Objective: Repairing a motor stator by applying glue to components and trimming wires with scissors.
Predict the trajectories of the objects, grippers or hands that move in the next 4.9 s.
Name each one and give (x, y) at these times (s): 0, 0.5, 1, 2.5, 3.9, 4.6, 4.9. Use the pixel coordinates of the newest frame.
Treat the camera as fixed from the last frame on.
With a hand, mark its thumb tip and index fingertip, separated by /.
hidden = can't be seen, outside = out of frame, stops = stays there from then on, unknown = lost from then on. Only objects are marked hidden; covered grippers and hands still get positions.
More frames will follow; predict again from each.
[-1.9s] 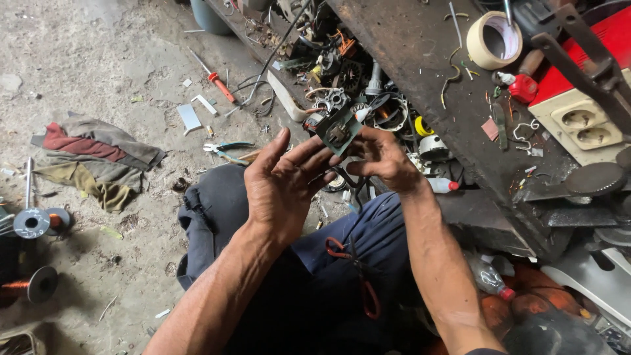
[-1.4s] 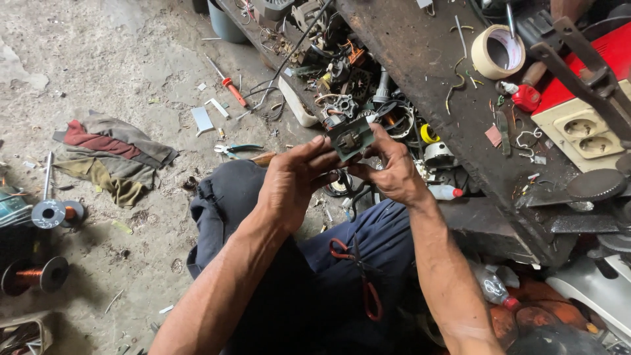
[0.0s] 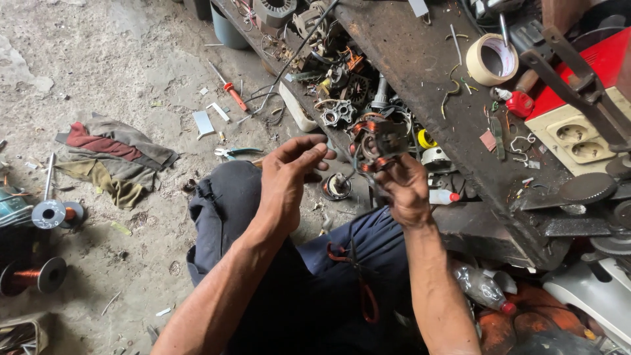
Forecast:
motor stator with copper coils, green insulation and cable: (379, 145) (386, 152) (378, 149) (375, 191) (331, 133) (326, 137) (322, 137)
red-handled scissors: (355, 271) (355, 271) (355, 271) (355, 271) (363, 270) (320, 213) (320, 213)
left hand: (324, 146)/(323, 140) (321, 145)/(322, 136) (376, 195)/(344, 121) (373, 230)/(372, 147) (350, 174)/(312, 108) (347, 180)/(309, 114) (345, 179)/(298, 111)
right hand: (379, 172)/(383, 155) (407, 182)/(394, 153) (363, 181)/(369, 149) (413, 205)/(407, 197) (378, 313)/(369, 305) (360, 289)/(358, 288) (361, 234)/(358, 231)

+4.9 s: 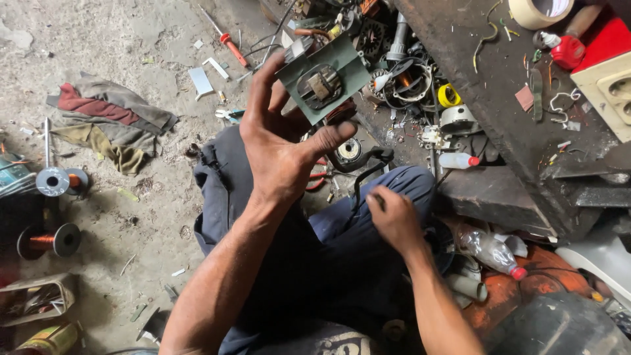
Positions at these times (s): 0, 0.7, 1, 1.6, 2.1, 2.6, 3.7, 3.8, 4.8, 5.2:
motor stator with copper coils, green insulation and cable: (320, 87) (302, 79) (291, 73) (347, 104) (320, 110) (334, 119) (368, 147) (368, 147) (348, 115) (355, 120)
red-handled scissors: (317, 176) hidden hidden hidden (398, 119) (470, 153) (479, 118) (480, 116) (460, 265) (494, 244)
left hand: (348, 138)/(289, 55) (328, 123)/(275, 48) (320, 116)/(268, 45) (316, 126)/(341, 76) (317, 147)/(323, 72) (357, 172)/(324, 78) (374, 181)/(355, 98) (373, 181)/(354, 96) (362, 159)/(324, 97) (370, 164)/(333, 102)
right hand: (370, 198)/(368, 195) (309, 128)/(302, 125) (333, 199)/(323, 192) (341, 182)/(336, 174) (401, 130)/(409, 129) (492, 199)/(453, 138) (404, 155)/(418, 126) (403, 155)/(417, 127) (393, 213)/(387, 229) (398, 217)/(393, 231)

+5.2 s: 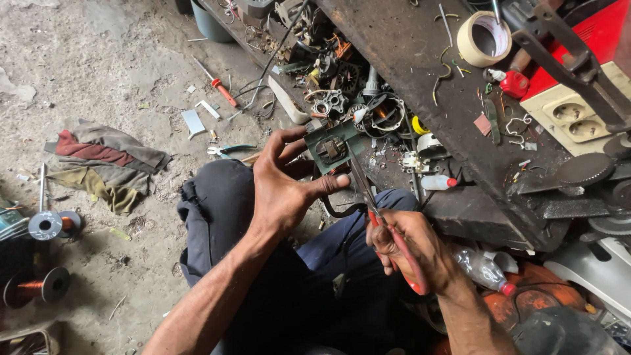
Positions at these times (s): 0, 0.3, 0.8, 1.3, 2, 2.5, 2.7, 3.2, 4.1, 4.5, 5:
motor stator with copper coils, green insulation and cable: (331, 149) (332, 149) (333, 152) (338, 156) (345, 165) (340, 165) (335, 165) (342, 179) (346, 185) (347, 188) (352, 199)
red-handled scissors: (378, 219) (377, 217) (379, 218) (379, 217) (380, 216) (414, 233) (433, 231) (379, 238) (381, 233) (386, 238) (394, 251)
left hand: (346, 186)/(312, 134) (346, 188)/(313, 135) (346, 191)/(317, 136) (348, 194)/(321, 140) (363, 202)/(330, 145) (348, 208)/(334, 143) (337, 208)/(339, 140) (344, 222)/(342, 145) (346, 222)/(349, 155) (340, 221)/(336, 163) (337, 231)/(346, 207)
right hand: (376, 233)/(376, 248) (377, 230)/(379, 249) (380, 230)/(384, 248) (378, 231)/(385, 250) (369, 221)/(379, 243) (426, 242)/(394, 247) (429, 246)/(407, 235) (372, 253)/(364, 257) (374, 250)/(375, 260) (391, 260)/(387, 268) (399, 273)/(394, 276)

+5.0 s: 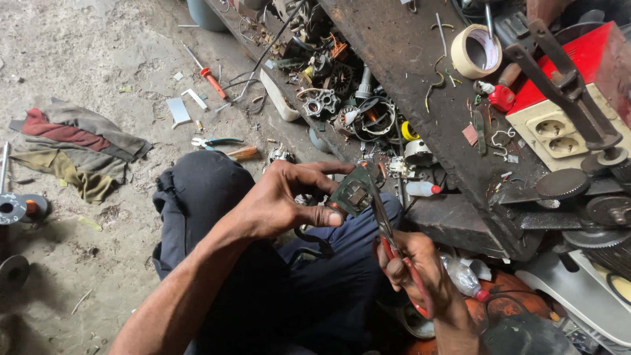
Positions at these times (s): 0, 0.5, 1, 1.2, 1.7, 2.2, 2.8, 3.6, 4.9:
motor stator with copper coils, green insulation and cable: (354, 193) (353, 206) (354, 211) (354, 211) (355, 216) (364, 204) (349, 184) (325, 192) (330, 196)
red-handled scissors: (389, 247) (392, 256) (389, 259) (387, 257) (386, 254) (456, 221) (404, 233) (378, 257) (375, 252)
left hand: (338, 225)/(346, 201) (329, 235)/(342, 212) (328, 237)/(337, 218) (328, 236)/(339, 216) (330, 240)/(340, 220) (340, 220)/(345, 207) (360, 206)/(334, 152) (340, 230)/(314, 161) (345, 232)/(317, 166)
right hand: (396, 268)/(387, 271) (397, 277)/(390, 276) (385, 272)/(388, 279) (390, 274)/(390, 281) (392, 272)/(392, 281) (381, 244)/(411, 216) (349, 202)/(379, 213) (373, 281)/(370, 277) (372, 263)/(380, 283)

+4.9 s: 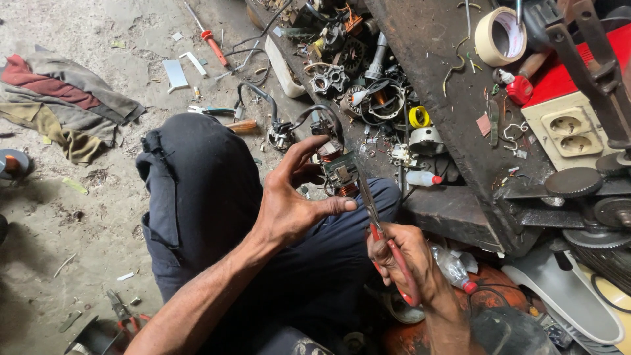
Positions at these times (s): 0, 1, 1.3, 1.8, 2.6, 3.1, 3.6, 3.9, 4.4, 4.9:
motor stator with copper coils, green insulation and cable: (340, 173) (346, 181) (349, 186) (339, 172) (308, 180) (316, 189) (317, 192) (316, 192) (319, 198) (321, 206)
red-handled scissors: (379, 233) (378, 231) (377, 229) (385, 223) (339, 243) (344, 240) (345, 239) (345, 239) (351, 243) (354, 247)
left hand: (354, 210)/(329, 140) (354, 221)/(338, 149) (356, 226)/(343, 153) (345, 207)/(332, 140) (269, 195)/(310, 143) (288, 204)/(320, 151) (289, 205)/(325, 153) (290, 204)/(327, 152) (287, 183)/(341, 164) (295, 179)/(346, 175)
right hand: (377, 242)/(379, 263) (375, 256)/(380, 259) (372, 239)/(370, 251) (373, 240)/(370, 244) (334, 257)/(329, 272) (341, 255)/(330, 265) (334, 253)/(332, 264) (343, 260)/(338, 264) (354, 268)/(341, 268) (358, 272)/(345, 268)

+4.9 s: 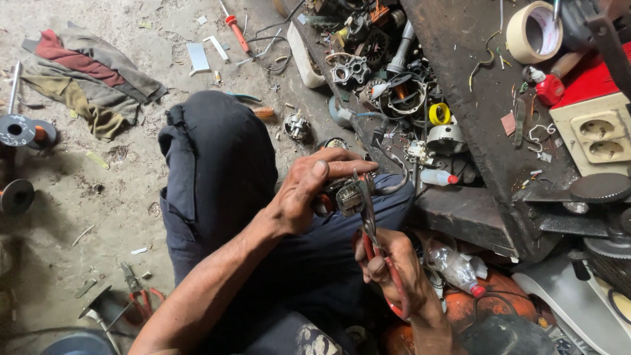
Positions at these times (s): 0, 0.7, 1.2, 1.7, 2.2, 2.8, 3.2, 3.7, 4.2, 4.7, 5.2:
motor stator with copper coils, green insulation and cable: (344, 196) (344, 207) (342, 215) (346, 223) (348, 225) (338, 196) (340, 190) (342, 193) (341, 192) (340, 187) (342, 174)
red-handled scissors: (372, 242) (370, 247) (373, 250) (384, 261) (403, 258) (431, 252) (389, 252) (385, 243) (382, 239) stops
left hand: (322, 166)/(371, 168) (326, 172)/(364, 190) (324, 169)/(363, 198) (342, 177)/(363, 209) (346, 181)/(358, 212) (322, 137)/(346, 200) (320, 132)/(346, 195) (327, 136)/(342, 196) (327, 136)/(340, 199) (322, 138)/(346, 185) (326, 150)/(343, 168)
right hand: (376, 266)/(360, 262) (364, 265)/(359, 268) (386, 278)/(367, 274) (389, 274)/(390, 285) (437, 287)/(417, 283) (407, 274)/(412, 257) (420, 264)/(392, 266) (390, 267)/(392, 262) (386, 260)/(391, 259) (373, 248)/(389, 254) (369, 252)/(394, 255)

